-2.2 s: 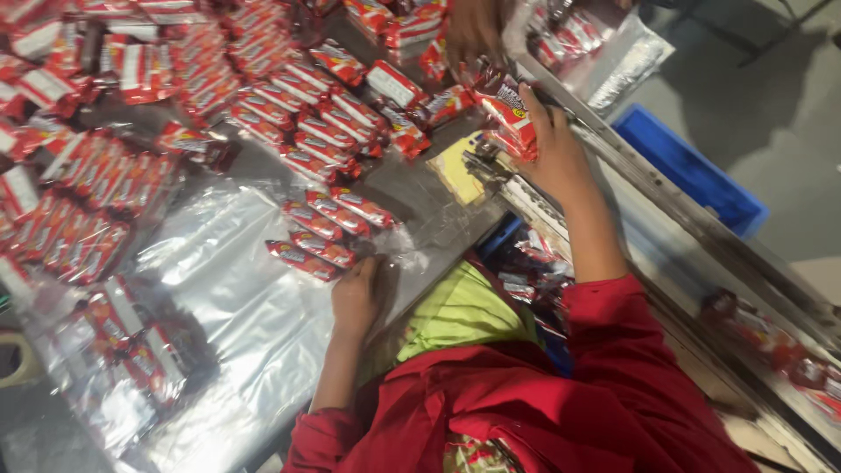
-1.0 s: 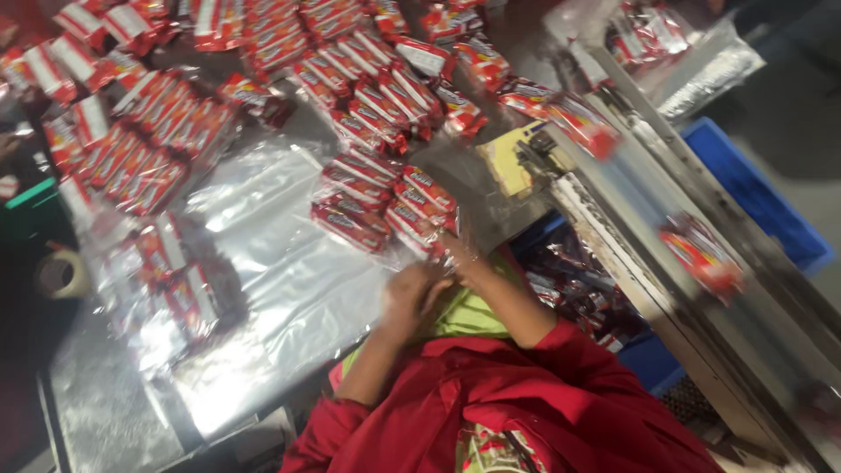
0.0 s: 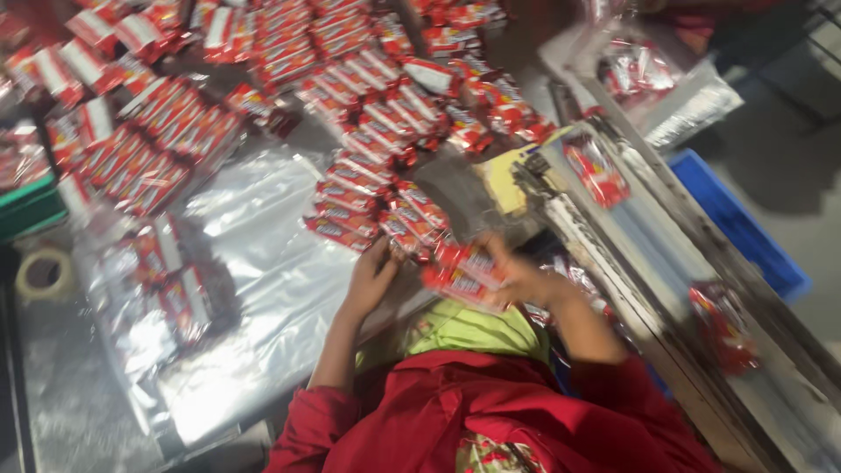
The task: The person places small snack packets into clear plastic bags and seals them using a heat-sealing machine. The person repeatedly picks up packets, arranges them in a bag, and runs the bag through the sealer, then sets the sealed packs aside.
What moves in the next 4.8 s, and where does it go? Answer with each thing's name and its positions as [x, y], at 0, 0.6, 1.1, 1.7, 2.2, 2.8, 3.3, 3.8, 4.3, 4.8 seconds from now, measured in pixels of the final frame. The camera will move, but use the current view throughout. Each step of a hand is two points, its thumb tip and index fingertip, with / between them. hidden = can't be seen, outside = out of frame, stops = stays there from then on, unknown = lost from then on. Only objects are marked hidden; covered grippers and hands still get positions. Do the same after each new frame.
clear plastic bag of red snack packets: [374, 210] [366, 216] [370, 214] [361, 211] [385, 61] [382, 25] stops
clear plastic bag of red snack packets: hidden hidden hidden hidden [332, 258] [359, 240] [366, 246] [410, 225] [399, 230] [403, 223]
bunch of red snack packets: [415, 219] [400, 224] [403, 228] [398, 216] hidden hidden hidden hidden hidden hidden
bunch of red snack packets: [467, 276] [420, 280] [399, 292] [364, 257] hidden hidden hidden hidden hidden hidden
bunch of red snack packets: hidden hidden hidden hidden hidden [703, 266] [648, 204] [530, 238] [413, 232] [412, 221]
left hand: [402, 258]/[397, 254] [378, 293]/[375, 291] [368, 292]/[362, 290] [391, 293]/[390, 288] [348, 250]/[333, 220] [371, 270]/[363, 263] [379, 269]/[370, 275] [421, 276]/[425, 255] [394, 277]/[388, 256] [422, 273]/[403, 267]
right hand: [484, 288]/[479, 228] [436, 271]/[437, 258] [397, 304]/[409, 266] [396, 258]/[392, 246] [391, 77]/[391, 73] [564, 236]/[564, 227] [629, 247]/[654, 195] [522, 275]/[560, 206] [419, 271]/[423, 240] [468, 260]/[467, 247]

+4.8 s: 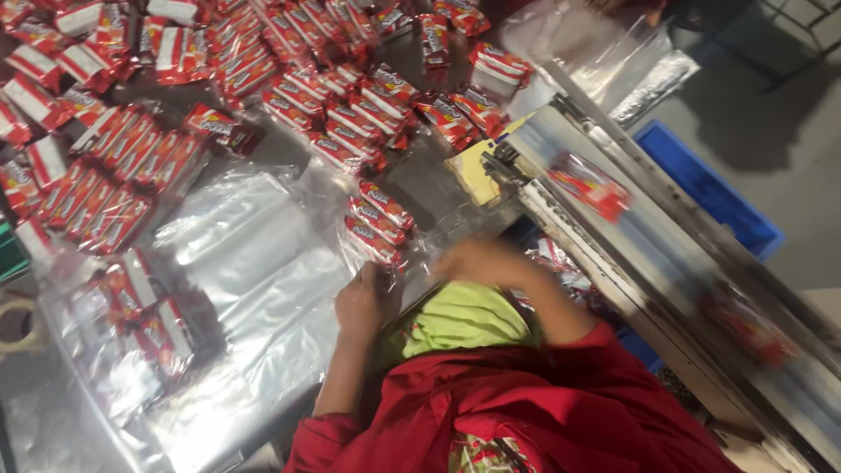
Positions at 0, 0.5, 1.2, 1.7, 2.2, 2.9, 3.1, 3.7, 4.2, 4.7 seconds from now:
clear plastic bag of red snack packets: [372, 226] [374, 227] [352, 226] [357, 220] [352, 217] [365, 215] [366, 213] [352, 219] [328, 228] [313, 75]
bunch of red snack packets: [378, 223] [382, 224] [351, 195] [359, 188] [359, 190] [349, 176] [349, 176] [333, 176] [305, 197] hidden
bunch of red snack packets: [589, 187] [555, 173] [321, 243] [327, 240] [328, 235] [323, 227] [325, 227] [320, 226] [301, 243] hidden
bunch of red snack packets: hidden hidden hidden [528, 124] [466, 258] [397, 224] [398, 224] [390, 216] [384, 213] hidden
bunch of red snack packets: hidden hidden hidden hidden hidden [675, 232] [596, 177] [414, 284] [363, 260] hidden
left hand: [398, 274]/[377, 271] [394, 267]/[382, 265] [390, 275]/[385, 268] [397, 279]/[391, 272] [365, 251]/[367, 253] [412, 273]/[390, 264] [410, 269]/[389, 264] [376, 272]/[372, 277] [398, 300]/[394, 291] [386, 304]/[372, 291]
right hand: [442, 256]/[440, 243] [552, 212]/[561, 151] [429, 279]/[423, 271] [534, 153]/[552, 89] [498, 289]/[466, 227] [509, 239]/[516, 229] [597, 202]/[617, 159] [419, 292]/[416, 257] [393, 243]/[383, 233] [354, 123]/[334, 101]

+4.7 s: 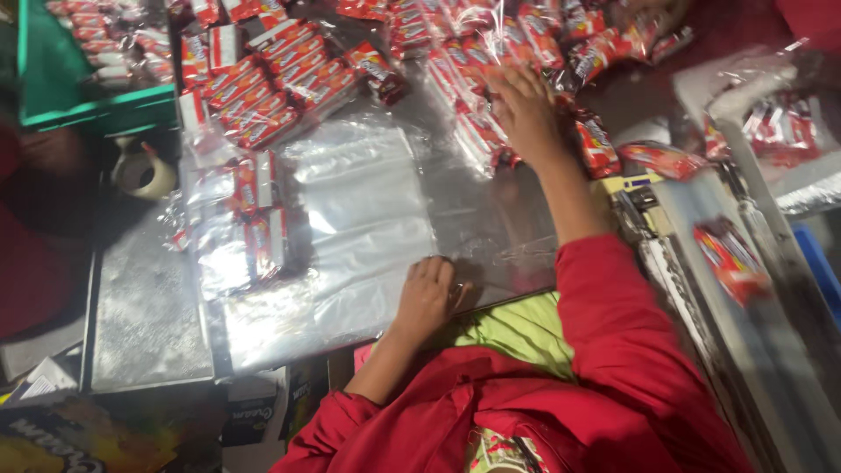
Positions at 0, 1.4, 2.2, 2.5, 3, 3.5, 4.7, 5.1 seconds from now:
clear plastic bag of red snack packets: [489, 53] [452, 10] stops
clear plastic bag of red snack packets: [381, 217] [393, 229] [433, 228] [460, 229] [447, 221] [456, 220] [478, 220] [467, 214]
bunch of red snack packets: hidden [619, 104] [432, 225] [469, 230] [451, 220] [459, 221] [482, 214] [472, 191]
bunch of red snack packets: hidden hidden hidden hidden [375, 75] [382, 53] [504, 283] [451, 247]
left hand: [459, 288]/[451, 270] [412, 267]/[412, 256] [449, 241]/[449, 230] [429, 269]/[427, 260] [453, 278]/[436, 265] [462, 275]/[444, 269] [462, 266]/[448, 249] [456, 285]/[457, 277]
right hand: [500, 110]/[492, 83] [604, 150]/[635, 84] [464, 263]/[455, 226] [486, 243]/[485, 229] [485, 273]/[486, 253] [385, 72]/[372, 40] [539, 287]/[501, 254] [474, 273]/[488, 230]

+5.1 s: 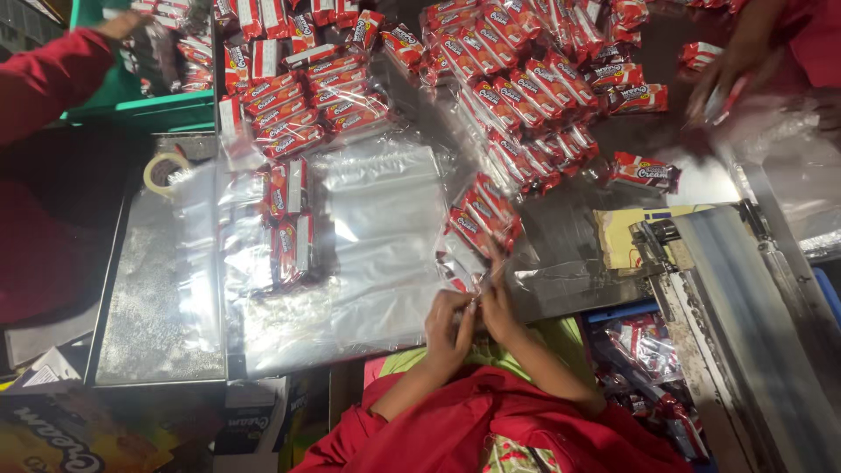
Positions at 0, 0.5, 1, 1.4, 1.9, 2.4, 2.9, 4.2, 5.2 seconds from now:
clear plastic bag of red snack packets: [484, 46] [484, 46] [484, 46] outside outside hidden hidden hidden hidden
clear plastic bag of red snack packets: [480, 236] [454, 230] [458, 231] [459, 226] [463, 225] [466, 219] [460, 219] [479, 224] [471, 222]
filled clear bag of red snack packets: [532, 121] [532, 121] [528, 128] [451, 41] [423, 37] stops
bunch of red snack packets: [485, 214] [454, 208] [475, 208] [473, 200] [471, 197] [478, 198] [473, 197] [481, 190] [477, 188]
bunch of red snack packets: [461, 267] [424, 247] [434, 235] [434, 222] [432, 221] [433, 225] [432, 224] [446, 212] [436, 208]
bunch of red snack packets: hidden hidden hidden [574, 27] [524, 77] [584, 118] [616, 86] [507, 258] [498, 260]
bunch of red snack packets: hidden hidden hidden hidden hidden hidden [654, 156] [654, 156] [499, 348]
left hand: [464, 305]/[466, 297] [482, 297]/[482, 285] [478, 277]/[469, 277] [481, 266]/[471, 268] [481, 266]/[471, 268] [484, 268]/[474, 269] [482, 265]/[472, 268] [498, 298]/[475, 268] [465, 274]/[462, 276]
right hand: [482, 294]/[499, 253] [480, 305]/[474, 261] [595, 142]/[609, 137] [463, 57]/[485, 45] [515, 105]/[533, 86] [548, 162]/[574, 129] [581, 135]/[618, 83] [537, 326]/[542, 300] [527, 344]/[512, 320]

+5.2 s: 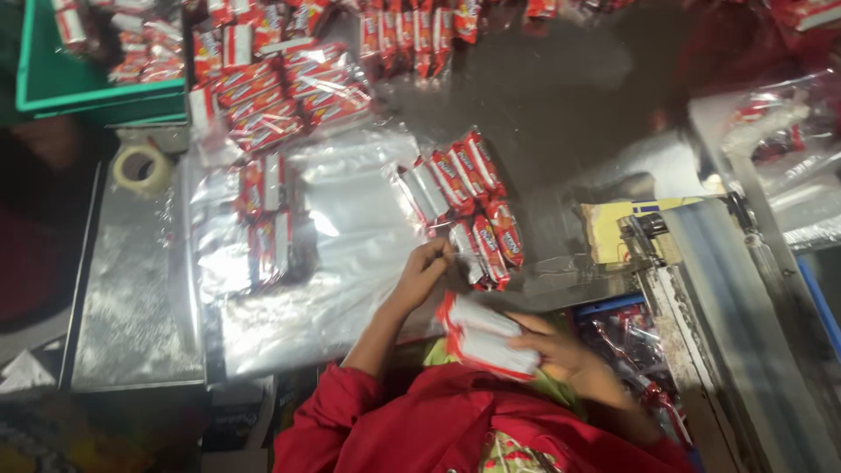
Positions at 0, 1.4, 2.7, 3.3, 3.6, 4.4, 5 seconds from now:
clear plastic bag of red snack packets: [460, 210] [638, 89] stops
bunch of red snack packets: hidden outside [491, 163] [500, 137] [500, 137] hidden hidden
bunch of red snack packets: hidden [176, 29] [176, 29] [182, 6] [191, 23] [446, 154] [531, 170]
left hand: [453, 262]/[450, 265] [376, 205]/[338, 169] [380, 208]/[349, 165] [393, 209]/[362, 177] [393, 211]/[357, 175] [373, 178]/[324, 147] [380, 181]/[349, 147]
right hand: [517, 332]/[503, 309] [309, 2]/outside [483, 147]/[470, 115] [220, 88]/[194, 27] [238, 83]/[225, 38] [444, 136]/[448, 114] [277, 87]/[291, 31]

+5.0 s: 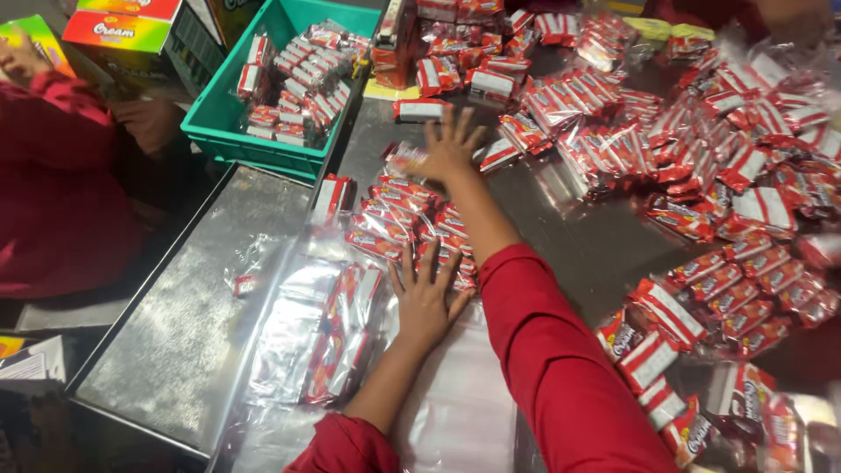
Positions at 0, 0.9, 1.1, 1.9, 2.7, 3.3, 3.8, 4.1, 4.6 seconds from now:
bunch of red snack packets: hidden [580, 298] [590, 293] [555, 368] [801, 379] [628, 448] [585, 389] [582, 380] [624, 442]
empty clear plastic bag: [460, 394] [460, 394] [460, 394] [460, 394] [460, 394] [460, 394] [460, 394] [460, 394] [471, 368]
left hand: [474, 291]/[458, 250] [482, 234]/[458, 194] [487, 239]/[485, 210] [440, 423]/[445, 396] [442, 437]/[442, 427] [443, 457]/[447, 446] [417, 461]/[419, 444] [414, 452]/[414, 448] [479, 418]/[483, 405]
right hand: [406, 160]/[436, 116] [580, 321]/[600, 297] [589, 310]/[613, 285] [538, 397]/[571, 371] [768, 386]/outside [602, 466]/[643, 453] [573, 412]/[607, 376] [560, 411]/[600, 374] [584, 464]/[653, 443]

